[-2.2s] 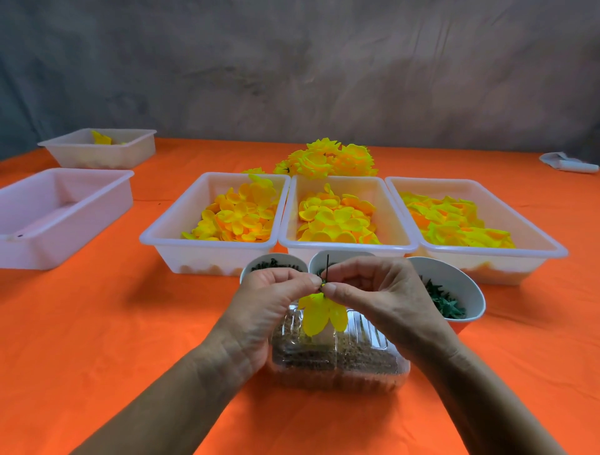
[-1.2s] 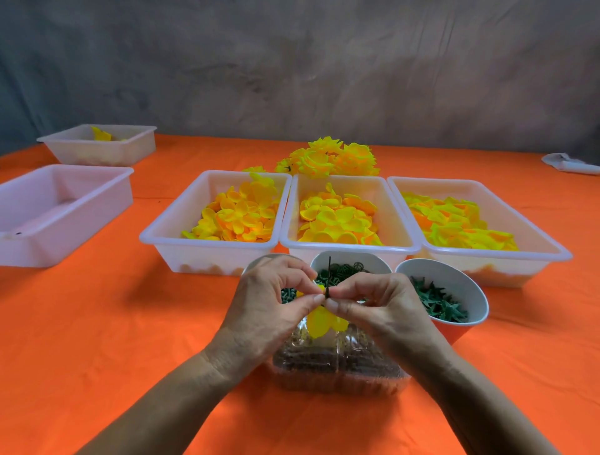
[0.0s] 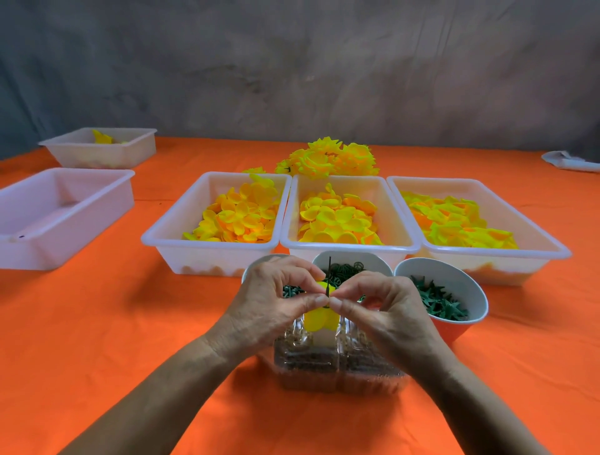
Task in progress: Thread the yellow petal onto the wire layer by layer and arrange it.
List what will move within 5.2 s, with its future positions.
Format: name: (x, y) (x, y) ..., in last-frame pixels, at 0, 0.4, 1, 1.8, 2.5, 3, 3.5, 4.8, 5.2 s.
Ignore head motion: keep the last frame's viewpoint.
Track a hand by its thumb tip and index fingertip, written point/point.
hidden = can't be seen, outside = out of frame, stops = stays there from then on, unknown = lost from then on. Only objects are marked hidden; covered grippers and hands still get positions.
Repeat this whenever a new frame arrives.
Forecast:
yellow cupped fabric petal layer: hidden hidden hidden (352, 195) (337, 234) (330, 248) (333, 274) (335, 274) (334, 282)
left hand: (329, 299)/(330, 296) (335, 299)/(330, 296) (335, 298)/(329, 297) (338, 271)/(328, 260) (328, 232)/(332, 225) (323, 240)/(330, 232) (322, 260)/(324, 250) (321, 251)/(319, 252) (326, 242)/(317, 250)
right hand: (324, 303)/(328, 306) (337, 289)/(337, 290) (353, 227)/(358, 228) (352, 214)/(362, 211) (335, 245)/(334, 250) (334, 247)/(329, 242) (343, 261)/(329, 253) (343, 266)/(333, 254) (352, 269)/(341, 257)

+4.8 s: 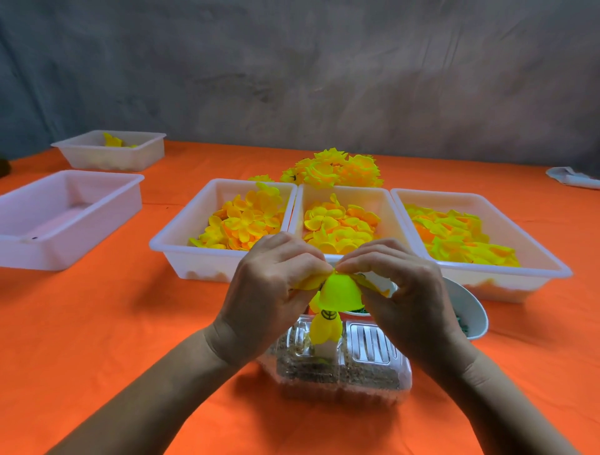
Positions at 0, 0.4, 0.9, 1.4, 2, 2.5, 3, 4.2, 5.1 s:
yellow cupped fabric petal layer: (338, 289) (337, 297) (338, 291) (336, 289) (337, 291) (337, 295) (336, 291) (332, 292) (348, 296)
left hand: (326, 266)/(323, 266) (330, 258)/(322, 265) (323, 270)/(325, 264) (323, 265)/(326, 262) (326, 281)/(330, 265) (325, 270)/(322, 267) (326, 266)/(325, 265) (320, 269)/(320, 261) (319, 286)/(319, 290)
right hand: (346, 282)/(337, 269) (354, 284)/(344, 272) (361, 288)/(334, 265) (347, 277)/(335, 267) (348, 281)/(339, 267) (359, 282)/(345, 271) (350, 280)/(341, 272) (341, 285)/(337, 280) (367, 287)/(356, 259)

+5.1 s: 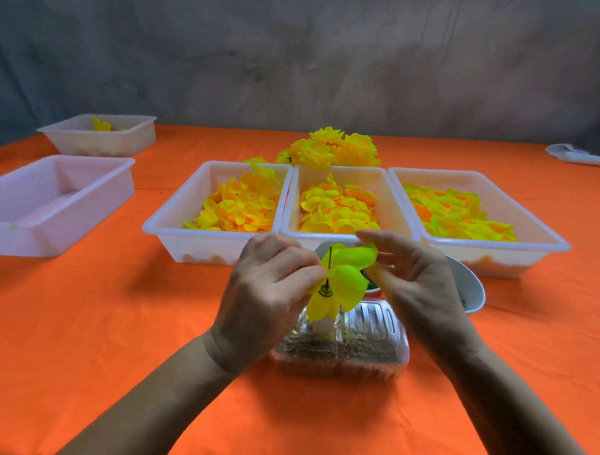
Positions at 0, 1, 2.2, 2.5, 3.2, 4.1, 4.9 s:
yellow cupped fabric petal layer: (345, 272) (329, 294) (333, 298) (333, 299) (331, 301) (332, 292) (332, 294)
left hand: (315, 263)/(315, 266) (319, 270)/(318, 269) (319, 279)/(316, 285) (313, 280)/(314, 283) (339, 283)/(329, 282) stops
right hand: (363, 263)/(352, 235) (327, 276)/(333, 270) (328, 283)/(332, 269) (329, 284)/(337, 262) (335, 288)/(341, 272) (376, 227)/(378, 228) (383, 202)/(389, 198)

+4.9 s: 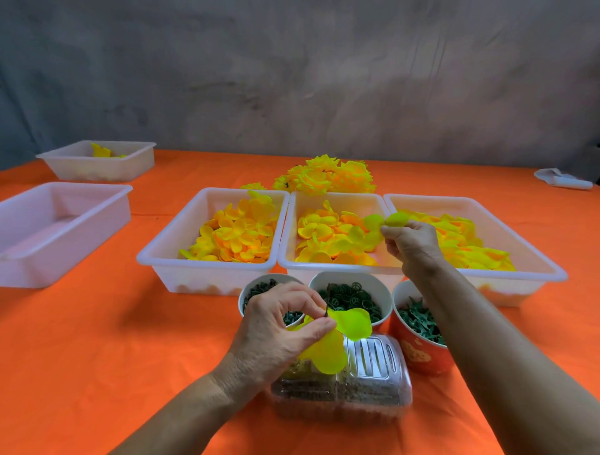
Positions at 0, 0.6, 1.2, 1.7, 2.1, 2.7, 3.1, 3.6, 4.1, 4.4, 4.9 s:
yellow cupped fabric petal layer: (331, 335) (331, 334) (335, 335) (333, 340) (324, 350) stops
yellow four-lobed fabric petal layer: (384, 225) (381, 212) (350, 238) (348, 269) (341, 270) (329, 273) (325, 282) (323, 290) (327, 294) (326, 296) (330, 300)
left hand: (336, 318)/(327, 321) (334, 320)/(324, 324) (330, 323)/(328, 319) (331, 323)/(327, 317) (333, 273)/(315, 240) (325, 273)/(323, 265) (322, 281)/(316, 277) (321, 286)/(314, 281) (319, 291)/(315, 287) (321, 287)/(320, 276) (320, 284)/(318, 286)
right hand: (379, 231)/(386, 228) (371, 222)/(376, 219) (347, 244)/(345, 240) (354, 277)/(342, 269) (350, 279)/(336, 273) (337, 289)/(322, 275) (332, 292)/(324, 282) (332, 286)/(329, 284) (336, 285)/(331, 285) stops

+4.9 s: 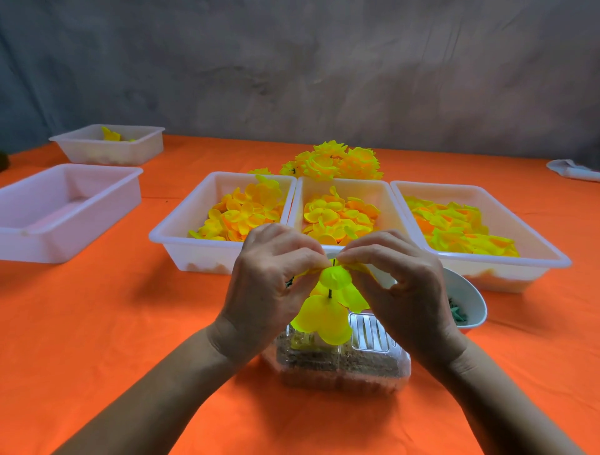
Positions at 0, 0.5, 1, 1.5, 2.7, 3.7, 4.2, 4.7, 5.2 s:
yellow four-lobed fabric petal layer: (335, 274) (332, 289) (329, 296) (329, 292) (328, 300) (327, 301) (320, 300) (320, 304) (324, 313)
left hand: (326, 258)/(324, 261) (319, 271)/(322, 278) (315, 280)/(321, 282) (306, 280)/(305, 277) (294, 284)/(295, 290) (323, 302)/(326, 288) (312, 278)/(305, 284) (307, 298)/(308, 292) (339, 298)/(332, 288)
right hand: (343, 260)/(341, 260) (344, 269)/(342, 274) (343, 283)/(339, 285) (347, 285)/(347, 282) (369, 295)/(357, 295) (324, 301)/(324, 295) stops

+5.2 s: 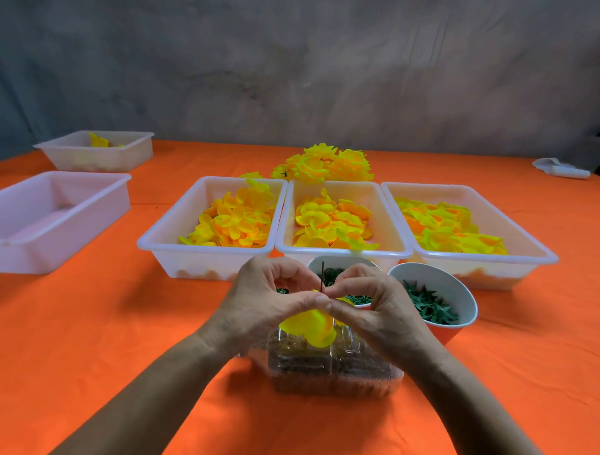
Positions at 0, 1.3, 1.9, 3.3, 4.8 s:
left hand: (330, 301)/(322, 291) (318, 258)/(327, 295) (325, 306)/(320, 300) stops
right hand: (315, 304)/(315, 297) (354, 286)/(352, 278) (357, 288)/(355, 283) (430, 247)/(425, 250) (465, 176)/(479, 175)

